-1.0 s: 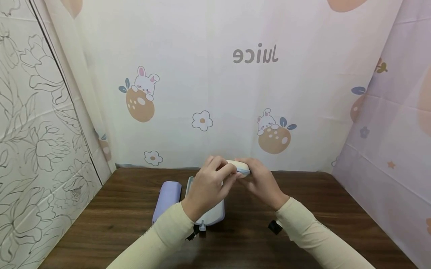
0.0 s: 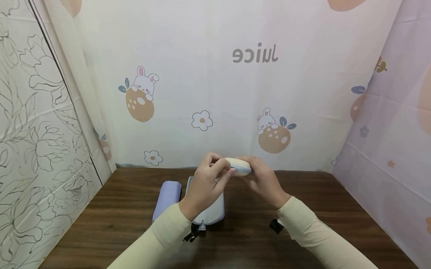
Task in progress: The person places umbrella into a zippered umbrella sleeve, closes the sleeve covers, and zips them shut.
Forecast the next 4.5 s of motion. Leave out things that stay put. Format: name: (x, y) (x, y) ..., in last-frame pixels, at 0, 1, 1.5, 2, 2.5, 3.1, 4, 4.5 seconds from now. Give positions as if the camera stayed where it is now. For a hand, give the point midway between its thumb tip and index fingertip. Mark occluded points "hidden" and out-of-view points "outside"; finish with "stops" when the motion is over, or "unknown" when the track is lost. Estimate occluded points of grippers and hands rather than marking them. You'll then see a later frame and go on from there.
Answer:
left hand: (238, 173) (232, 169) (226, 170) (225, 169) (225, 169) (224, 169) (226, 171) (229, 173)

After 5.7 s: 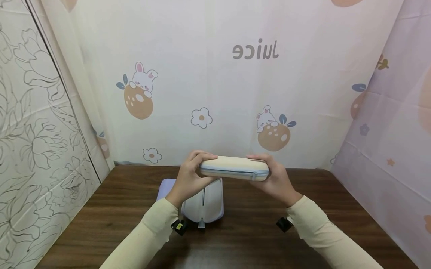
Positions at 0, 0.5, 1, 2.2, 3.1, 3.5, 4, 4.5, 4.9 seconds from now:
cream zippered umbrella case: (234, 167) (232, 167) (233, 169) (226, 169) stops
left hand: (225, 169) (225, 169) (226, 169) (252, 183) (248, 181) (246, 182) (245, 184) (241, 183) (238, 182)
right hand: (255, 169) (253, 169) (253, 171) (246, 172) stops

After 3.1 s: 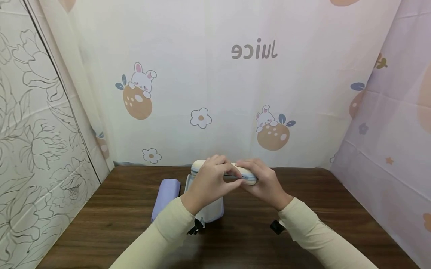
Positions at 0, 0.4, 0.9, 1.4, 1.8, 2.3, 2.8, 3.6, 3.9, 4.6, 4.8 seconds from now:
cream zippered umbrella case: (224, 171) (225, 171) (224, 171) (225, 171) (226, 171) (227, 171) (230, 170) (233, 169) stops
left hand: (248, 181) (246, 181) (245, 183) (241, 183) (238, 181) (236, 181) (234, 181) (227, 177) (225, 176) (223, 177) (221, 175)

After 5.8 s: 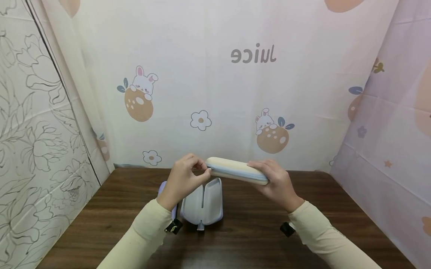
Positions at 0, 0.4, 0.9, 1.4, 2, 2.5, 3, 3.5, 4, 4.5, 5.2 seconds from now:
cream zippered umbrella case: (237, 170) (236, 169) (239, 171) (240, 172) (240, 172) (239, 170) (238, 171) (238, 168) (238, 170) (235, 171) (229, 174)
left hand: (212, 173) (209, 172) (194, 162) (207, 169) (215, 178) (211, 173) (206, 170) (208, 168) (220, 171) (227, 173) (234, 176)
right hand: (256, 172) (255, 172) (259, 174) (260, 174) (259, 174) (259, 174) (258, 174) (260, 172) (261, 170) (258, 172) (246, 182)

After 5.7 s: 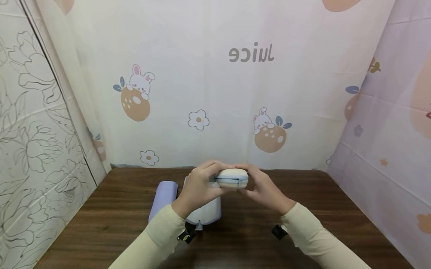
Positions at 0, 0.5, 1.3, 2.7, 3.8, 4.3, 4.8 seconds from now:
left hand: (240, 180) (239, 178) (240, 185) (232, 180) (226, 178) stops

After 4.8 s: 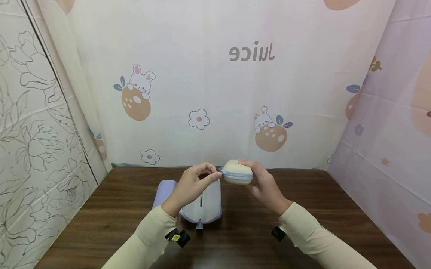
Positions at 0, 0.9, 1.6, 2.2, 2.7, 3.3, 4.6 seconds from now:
cream zippered umbrella case: (237, 171) (237, 172) (237, 175) (238, 178) (241, 178) (245, 186) (250, 201)
left hand: (225, 178) (224, 178) (227, 167) (235, 175) (239, 178) (246, 187) (253, 204)
right hand: (248, 173) (247, 174) (247, 178) (248, 182) (258, 174) (260, 178) (262, 196)

